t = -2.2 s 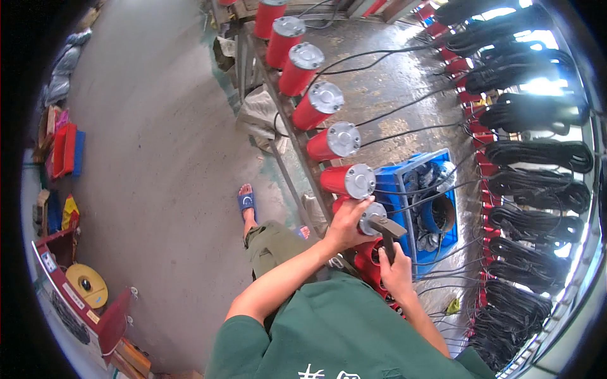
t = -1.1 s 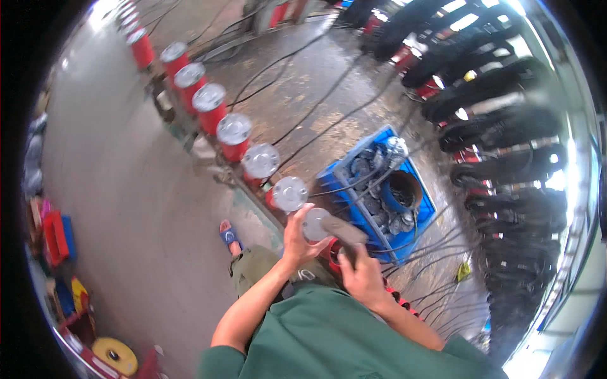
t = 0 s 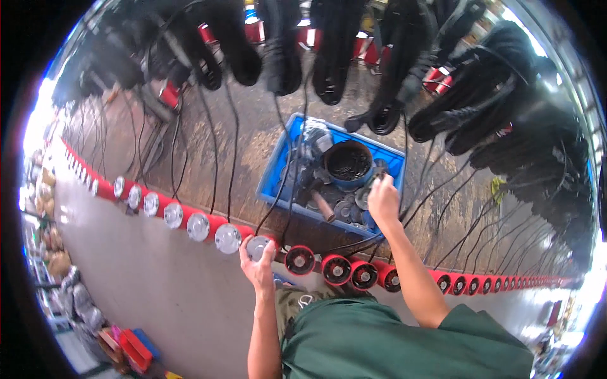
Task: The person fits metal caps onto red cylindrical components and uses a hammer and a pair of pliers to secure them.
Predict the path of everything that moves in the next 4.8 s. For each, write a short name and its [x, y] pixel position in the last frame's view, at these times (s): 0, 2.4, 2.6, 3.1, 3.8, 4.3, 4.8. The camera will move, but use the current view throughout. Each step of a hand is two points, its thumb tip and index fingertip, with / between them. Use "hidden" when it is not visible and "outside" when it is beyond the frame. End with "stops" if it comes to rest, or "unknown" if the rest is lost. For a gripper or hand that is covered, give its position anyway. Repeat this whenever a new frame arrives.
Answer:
green-handled pliers: [377, 176] [328, 240] [329, 222] [291, 223] [305, 217] [323, 235] [315, 225]
round silver metal cap: [259, 249] [272, 247] stops
left hand: [271, 242]/[255, 234] [300, 248]/[266, 231] [300, 247]/[266, 230] stops
right hand: [377, 182]/[382, 177] [305, 266]/[312, 264] [322, 236]/[306, 223] [277, 220]/[259, 218] [297, 235]/[288, 226] [309, 240]/[299, 232] [303, 265]/[300, 252]

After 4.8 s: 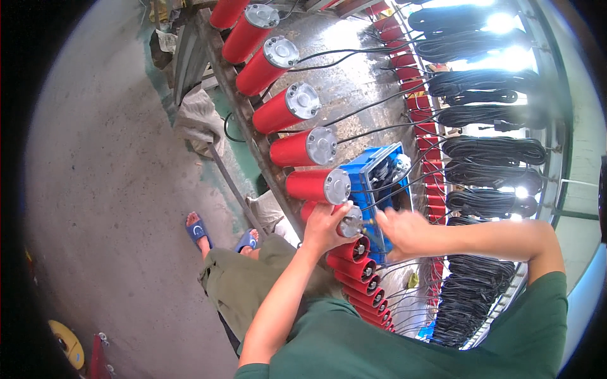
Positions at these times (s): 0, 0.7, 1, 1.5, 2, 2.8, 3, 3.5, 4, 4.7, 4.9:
green-handled pliers: [374, 226] [401, 239] [411, 223] hidden hidden [407, 222] stops
round silver metal cap: [350, 221] [334, 217] [356, 229] [354, 220] stops
round silver metal cap: hidden hidden hidden hidden [380, 223] [417, 253] [416, 253] [400, 241] [372, 255] [313, 258] [315, 261]
small metal washer: hidden hidden hidden hidden hidden hidden hidden hidden hidden [397, 226] [371, 250]
left hand: [355, 234]/[352, 203] [333, 218]/[332, 198] [370, 228]/[376, 220] [362, 218]/[362, 214] [380, 222]/[375, 217] [421, 256]/[420, 235] [414, 267]/[421, 237] [401, 259]/[404, 214] [364, 250]/[371, 233] [299, 250]/[309, 231] [306, 251]/[311, 234]
right hand: [380, 256]/[383, 245] [401, 227]/[392, 234] [401, 213]/[392, 219] [386, 192]/[389, 186] [391, 185]/[387, 184] [426, 246]/[426, 239] [426, 245]/[426, 240] [397, 256]/[396, 250] [379, 200]/[380, 195] [400, 230]/[396, 228] [376, 252]/[371, 251]

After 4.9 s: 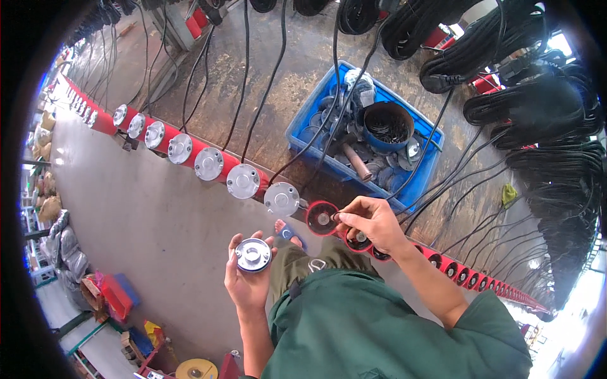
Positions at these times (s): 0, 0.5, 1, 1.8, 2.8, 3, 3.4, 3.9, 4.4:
round silver metal cap: [252, 255] [266, 257] [278, 258] [323, 257] [323, 221] stops
small metal washer: [335, 217] [320, 215] [320, 216] hidden hidden hidden hidden hidden hidden
left hand: [230, 252]/[240, 234] [245, 255]/[253, 235] [258, 256]/[262, 236] [299, 255]/[313, 241] [337, 236]/[302, 208] [337, 234]/[305, 207] [335, 234]/[311, 207] [334, 234]/[318, 211] [333, 230]/[309, 206]
right hand: [343, 217]/[339, 217] [328, 225]/[323, 213] [328, 226]/[320, 212] [342, 263]/[338, 252] [337, 217]/[335, 209] [343, 212]/[339, 203] [343, 216]/[336, 206] [342, 217]/[335, 207] [332, 200]/[331, 193]

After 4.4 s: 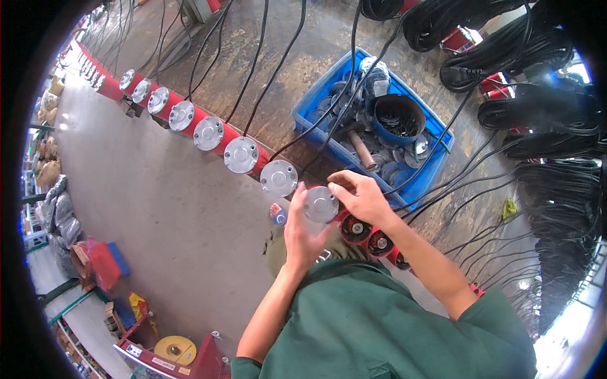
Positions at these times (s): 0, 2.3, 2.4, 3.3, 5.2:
green-handled pliers: [438, 138] [370, 195] [368, 195] [372, 196] [352, 214]
left hand: [329, 219]/[307, 190] [348, 212]/[320, 184] [348, 212]/[321, 184] [352, 212]/[325, 184] [355, 211]/[329, 180]
right hand: [331, 187]/[331, 180] [398, 193]/[377, 181] [393, 188]/[372, 179] [396, 222]/[382, 192] [370, 240]/[367, 222]

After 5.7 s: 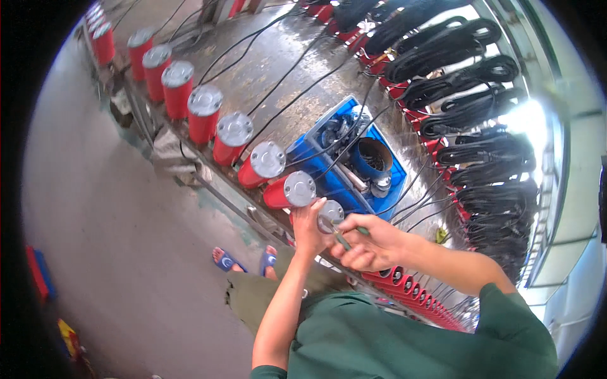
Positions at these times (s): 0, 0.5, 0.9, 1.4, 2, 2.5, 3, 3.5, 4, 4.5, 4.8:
green-handled pliers: [341, 234] [395, 172] hidden hidden hidden hidden hidden hidden hidden hidden hidden
round silver metal cap: [329, 216] [305, 215] [336, 219] stops
round silver metal cap: hidden hidden hidden hidden hidden hidden hidden hidden [390, 248] [431, 259] [447, 265]
blue plastic parts crate: [349, 161] [349, 161] [349, 161] [349, 161] [360, 163] [377, 194] [425, 248] [449, 254] stops
bunch of black power cords: hidden [381, 233] [381, 233] [383, 216] [389, 225] [378, 226] [389, 219] [392, 208] stops
left hand: [332, 224]/[323, 199] [299, 214]/[303, 197] [401, 196]/[395, 173] [403, 214]/[399, 215] [412, 234]/[409, 237] [407, 236]/[404, 240] [411, 224]/[408, 227] [395, 231]/[394, 223] [392, 244]/[387, 241] [436, 250]/[432, 243] [452, 267]/[446, 255]
right hand: [341, 228]/[335, 242] [387, 191]/[404, 175] [431, 231]/[442, 235] [415, 209]/[413, 211] [371, 188]/[364, 188] [386, 215]/[384, 211] [423, 267]/[429, 270] [429, 246]/[432, 243] [418, 234]/[417, 234] [450, 242]/[445, 240] [450, 260]/[449, 257]

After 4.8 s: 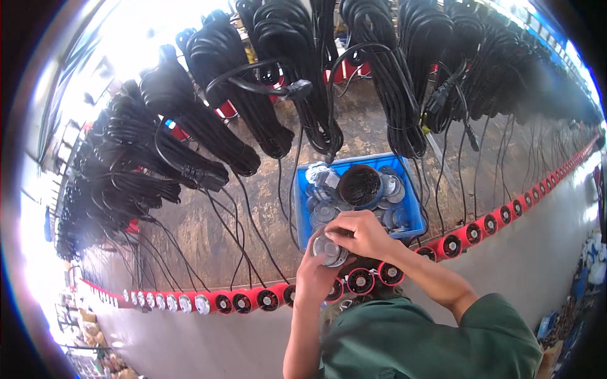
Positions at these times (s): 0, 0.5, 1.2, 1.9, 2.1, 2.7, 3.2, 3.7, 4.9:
round silver metal cap: [327, 249] [316, 244] [299, 239] [296, 264] [282, 294] [249, 331] [212, 338] [222, 335] [232, 328]
small metal washer: hidden hidden hidden hidden hidden [374, 179] [302, 238] [227, 300] hidden
left hand: [323, 254]/[329, 227] [319, 261]/[302, 225] [302, 235]/[296, 222] [272, 260]/[291, 247] [260, 293]/[274, 279] [233, 332]/[238, 320] [200, 339]/[204, 329] [211, 334]/[217, 324] [225, 329]/[233, 318]
right hand: [333, 235]/[331, 230] [335, 248]/[342, 243] [414, 230]/[417, 225] [362, 187]/[364, 184] [370, 185]/[370, 185] [374, 178]/[377, 176] [306, 234]/[308, 235] [236, 306]/[226, 299] [242, 333]/[233, 330]

